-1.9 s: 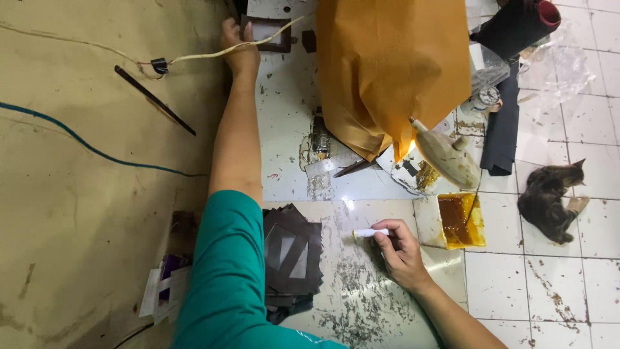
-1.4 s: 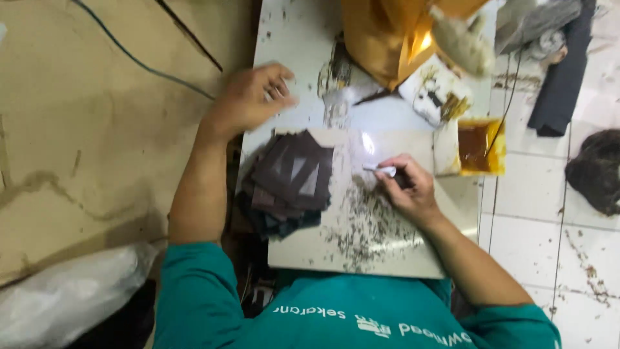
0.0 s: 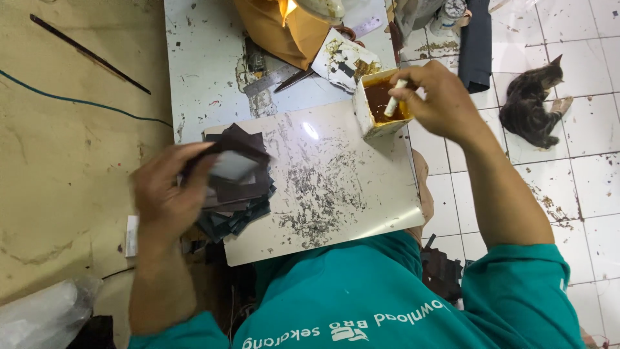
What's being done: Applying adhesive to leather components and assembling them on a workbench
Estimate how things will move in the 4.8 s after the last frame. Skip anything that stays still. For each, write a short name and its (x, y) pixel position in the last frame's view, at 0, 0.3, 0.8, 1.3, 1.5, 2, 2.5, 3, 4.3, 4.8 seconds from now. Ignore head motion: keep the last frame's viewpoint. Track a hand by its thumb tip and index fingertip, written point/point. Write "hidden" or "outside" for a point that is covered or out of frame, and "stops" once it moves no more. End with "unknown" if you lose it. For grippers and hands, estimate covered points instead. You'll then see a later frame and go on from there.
white glue applicator stick: (395, 98) (401, 105) (449, 107) (379, 144) (370, 147) (352, 151) (327, 143) (325, 143) (325, 161) (329, 177)
brown leather piece with clear window: (232, 166) (304, 168) (299, 135) (295, 147) (305, 155) (306, 174) stops
left hand: (220, 159)/(218, 146) (304, 146)/(306, 150) (281, 147)/(267, 128) (288, 154)/(280, 124) (294, 155)/(288, 122) (306, 166)/(298, 147) (307, 172)/(305, 153) stops
right hand: (394, 93)/(391, 91) (400, 98)/(397, 98) (459, 100)/(462, 86) (383, 133)/(381, 126) (374, 138)/(372, 131) (356, 146)/(353, 137) (328, 139)/(325, 131) (326, 140)/(322, 134) (325, 160)/(321, 153) (332, 174)/(326, 167)

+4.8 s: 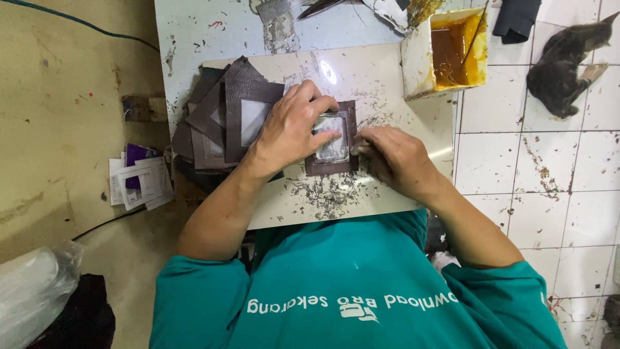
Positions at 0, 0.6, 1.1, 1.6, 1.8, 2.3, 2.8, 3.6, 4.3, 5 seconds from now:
white glue applicator stick: (361, 145) (360, 141) (359, 157) (361, 156) (358, 157) (360, 157) (358, 159) (384, 145) (351, 89) (356, 89)
brown leather piece with clear window: (330, 139) (331, 138) (331, 136) (330, 138) (331, 137) (331, 137) (330, 137) (334, 140) outside outside
left hand: (332, 135)/(335, 112) (334, 134)/(333, 110) (332, 133)/(334, 110) (338, 137)/(333, 106) (339, 137)/(333, 106) (339, 138)/(333, 106) (339, 137)/(334, 105) (331, 135)/(330, 96) outside outside
right hand: (365, 142)/(360, 132) (360, 149)/(359, 136) (359, 163)/(356, 147) (364, 160)/(359, 149) (357, 160)/(356, 150) (364, 159)/(358, 151) (364, 163)/(356, 155) (382, 147)/(381, 137) (363, 88)/(359, 83) (366, 90)/(363, 84)

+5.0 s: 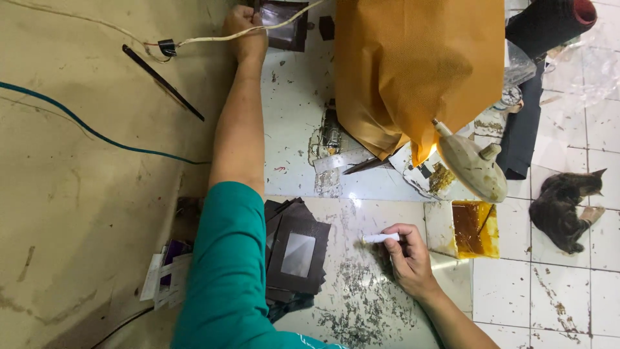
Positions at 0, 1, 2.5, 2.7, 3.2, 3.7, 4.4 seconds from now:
white glue applicator stick: (380, 238) (373, 243) (473, 238) (489, 245) outside (430, 290) (432, 295)
brown leather piece with clear window: (297, 255) (297, 255) (301, 262) (344, 303) (359, 279) stops
left hand: (254, 17)/(256, 21) (257, 57)/(246, 70) (278, 286)/(291, 273) (324, 299)/(339, 287) (365, 267)/(363, 246) (364, 273)/(378, 245) (353, 299)/(345, 245)
right hand: (389, 241)/(385, 233) (383, 244)/(381, 235) (477, 232)/(473, 231) (492, 239)/(487, 233) outside/(542, 346) (439, 290)/(437, 278) (444, 296)/(441, 282)

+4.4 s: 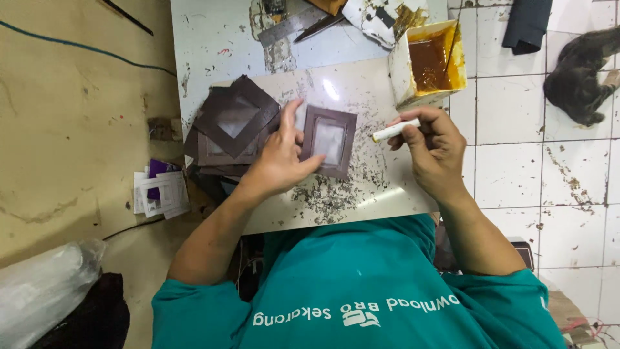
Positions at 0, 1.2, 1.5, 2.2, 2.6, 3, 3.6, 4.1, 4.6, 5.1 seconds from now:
white glue applicator stick: (395, 130) (355, 124) (355, 127) (353, 128) (353, 142) (356, 167) (357, 173) (356, 136) (351, 146) (356, 178)
brown leather piece with clear window: (327, 142) (331, 159) stops
left hand: (321, 159)/(303, 104) (330, 145)/(326, 123) stops
right hand: (406, 125)/(406, 116) (357, 119)/(354, 111) (355, 124)/(354, 117) (353, 128)/(353, 120) (354, 138)/(351, 131) (357, 166)/(354, 158) (356, 172)/(353, 162) (355, 137)/(354, 128) (348, 143)/(346, 136) (355, 179)/(350, 171)

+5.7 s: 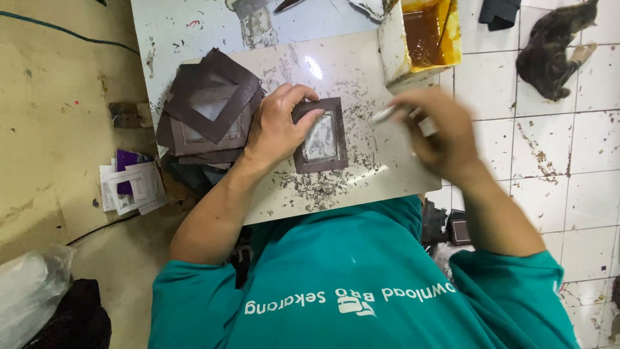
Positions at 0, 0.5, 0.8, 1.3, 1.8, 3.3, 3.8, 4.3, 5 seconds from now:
white glue applicator stick: (386, 113) (348, 156) (348, 157) (363, 151) (352, 151) (324, 65) (323, 68) (323, 70) (322, 74)
brown leather piece with clear window: (320, 136) (320, 137) (319, 136) (324, 137) (322, 136) outside outside outside outside
left hand: (322, 114)/(317, 100) (323, 124)/(317, 99) (323, 122)/(318, 99) (327, 124)/(317, 101) (328, 124)/(316, 100) outside outside outside outside
right hand: (397, 113)/(394, 107) (345, 159)/(344, 147) (346, 158)/(342, 149) (367, 149)/(365, 143) (351, 151)/(353, 143) (334, 67)/(327, 61) (333, 68)/(327, 65) stops

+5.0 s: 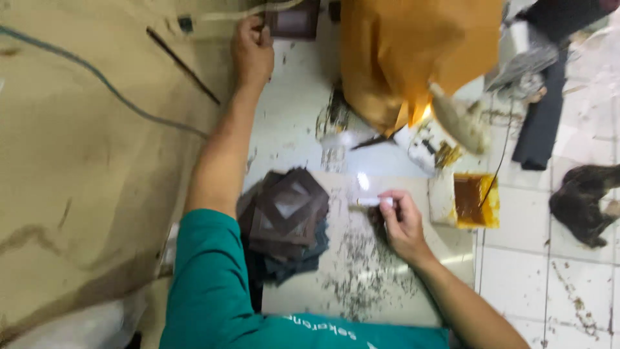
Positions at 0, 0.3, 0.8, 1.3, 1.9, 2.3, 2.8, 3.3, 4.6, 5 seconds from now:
white glue applicator stick: (375, 202) (372, 213) (475, 241) (492, 207) (473, 202) (487, 217) (531, 260) (496, 256) (389, 233) (388, 252)
brown leather piece with clear window: (291, 201) (291, 201) (300, 206) (371, 257) (385, 256) (358, 246) (374, 238) (366, 242) (361, 249) (361, 249)
left hand: (266, 30)/(261, 23) (299, 160)/(288, 153) (303, 186)/(299, 174) (335, 263)/(365, 253) (375, 239)/(372, 238) (354, 229)/(355, 206) (355, 235)/(349, 222) (360, 238)/(359, 207) (364, 242)/(360, 217) (364, 242)/(361, 218)
right hand: (384, 203)/(381, 198) (380, 214)/(377, 208) (491, 242)/(491, 237) (497, 204)/(500, 199) (477, 200)/(476, 189) (493, 208)/(485, 204) (550, 258)/(548, 241) (501, 260)/(510, 235) (391, 232)/(389, 224) (392, 250)/(388, 242)

